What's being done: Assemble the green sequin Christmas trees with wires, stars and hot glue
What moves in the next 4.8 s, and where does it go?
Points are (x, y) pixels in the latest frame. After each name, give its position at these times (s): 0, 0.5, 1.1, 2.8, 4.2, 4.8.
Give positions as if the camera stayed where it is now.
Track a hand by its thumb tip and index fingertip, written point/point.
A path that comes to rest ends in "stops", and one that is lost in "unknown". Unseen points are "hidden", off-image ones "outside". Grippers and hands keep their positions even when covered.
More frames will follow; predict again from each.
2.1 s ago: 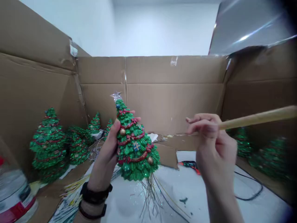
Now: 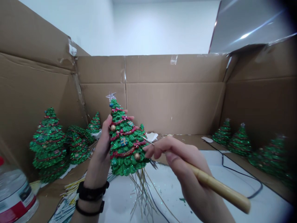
green Christmas tree with star and wires: (125, 142) (127, 143) (127, 143) (125, 144) (127, 141) (121, 153)
wooden-handled awl: (200, 175) (194, 171) (191, 164) (183, 182) (173, 154) (207, 122)
left hand: (115, 113)/(127, 111) (117, 113)/(128, 110) (117, 113)/(129, 112) (121, 115)/(132, 114) (118, 115)/(128, 115) (109, 120)/(124, 122)
right hand: (165, 151)/(155, 165) (163, 153)/(165, 170) (163, 150)/(169, 166) (162, 157)/(163, 176) (163, 140)/(163, 134) (191, 124)/(177, 138)

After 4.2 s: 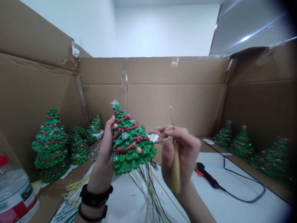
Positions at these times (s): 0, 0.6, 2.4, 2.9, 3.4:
green Christmas tree with star and wires: (129, 142) (123, 154) hidden (97, 164) (95, 162)
wooden-handled awl: (175, 155) (209, 123) (200, 118) (176, 121) (176, 121)
left hand: (120, 116)/(130, 116) (112, 121)/(126, 123) unknown
right hand: (165, 141)/(165, 135) (193, 125)/(179, 140) (194, 122)/(182, 117) (175, 126)/(165, 119) (174, 127)/(165, 123)

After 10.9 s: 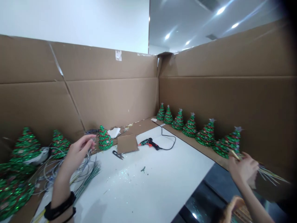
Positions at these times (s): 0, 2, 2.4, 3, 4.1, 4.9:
wooden-handled awl: (236, 155) (132, 116) (141, 116) (154, 114) hidden (180, 102)
green Christmas tree without star: (104, 139) (104, 139) (104, 139) (104, 143) (117, 178) (121, 183)
right hand: (230, 151)/(238, 150) (123, 115)/(122, 118) (133, 114)/(132, 117) (143, 112)/(140, 118) unknown

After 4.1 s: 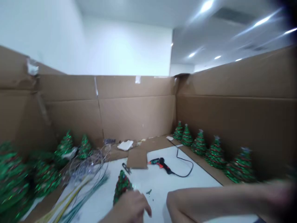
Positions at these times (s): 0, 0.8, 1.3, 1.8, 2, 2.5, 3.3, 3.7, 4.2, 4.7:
wooden-handled awl: hidden (186, 123) (171, 137) (154, 139) (157, 138) (154, 139) (135, 150) (151, 143) (140, 149) (134, 149)
green Christmas tree without star: (123, 187) (125, 194) stops
clear star topper with wire leads: hidden hidden hidden hidden hidden (69, 142) (124, 149) (138, 140) (127, 148) (127, 147)
left hand: (146, 207)/(150, 212) outside/(182, 221) (93, 153)/(96, 148) unknown

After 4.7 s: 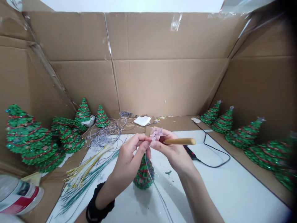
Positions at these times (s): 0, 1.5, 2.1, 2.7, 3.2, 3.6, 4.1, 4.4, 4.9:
wooden-handled awl: (173, 141) (219, 129) (174, 143) (168, 147) (168, 152) (169, 151) (167, 156) (167, 154) (167, 156)
clear star topper with wire leads: (156, 134) (219, 122) hidden hidden (206, 188) (155, 164) (164, 180) (166, 183) (163, 181)
left hand: (147, 140)/(150, 146) (135, 132)/(137, 139) (150, 140)/(151, 145) (146, 138)/(148, 154) (146, 141)/(142, 153) (142, 139)/(142, 152) (138, 139)/(140, 158) (144, 141)/(144, 145) (140, 140)/(142, 154)
right hand: (149, 142)/(153, 144) (203, 119)/(183, 122) (158, 128)/(153, 138) (149, 136)/(151, 153) (149, 136)/(157, 150) (150, 134)/(155, 150) (148, 136)/(152, 152) stops

